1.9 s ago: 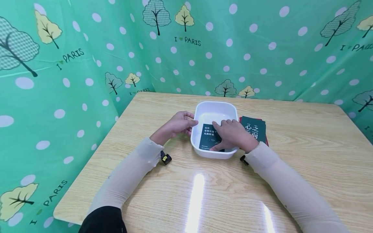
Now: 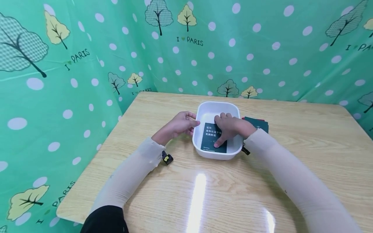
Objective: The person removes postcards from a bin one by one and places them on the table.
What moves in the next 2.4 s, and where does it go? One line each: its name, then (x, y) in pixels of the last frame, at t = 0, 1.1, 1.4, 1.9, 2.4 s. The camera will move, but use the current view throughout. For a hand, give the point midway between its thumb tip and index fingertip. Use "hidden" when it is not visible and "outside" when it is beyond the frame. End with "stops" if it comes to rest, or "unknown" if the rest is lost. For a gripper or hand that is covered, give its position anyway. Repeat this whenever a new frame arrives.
dark teal postcard with small white text: (214, 138) (221, 120) (234, 104) (260, 101) (259, 118)
right hand: (213, 134) (224, 103) (243, 86) (272, 80) (263, 99)

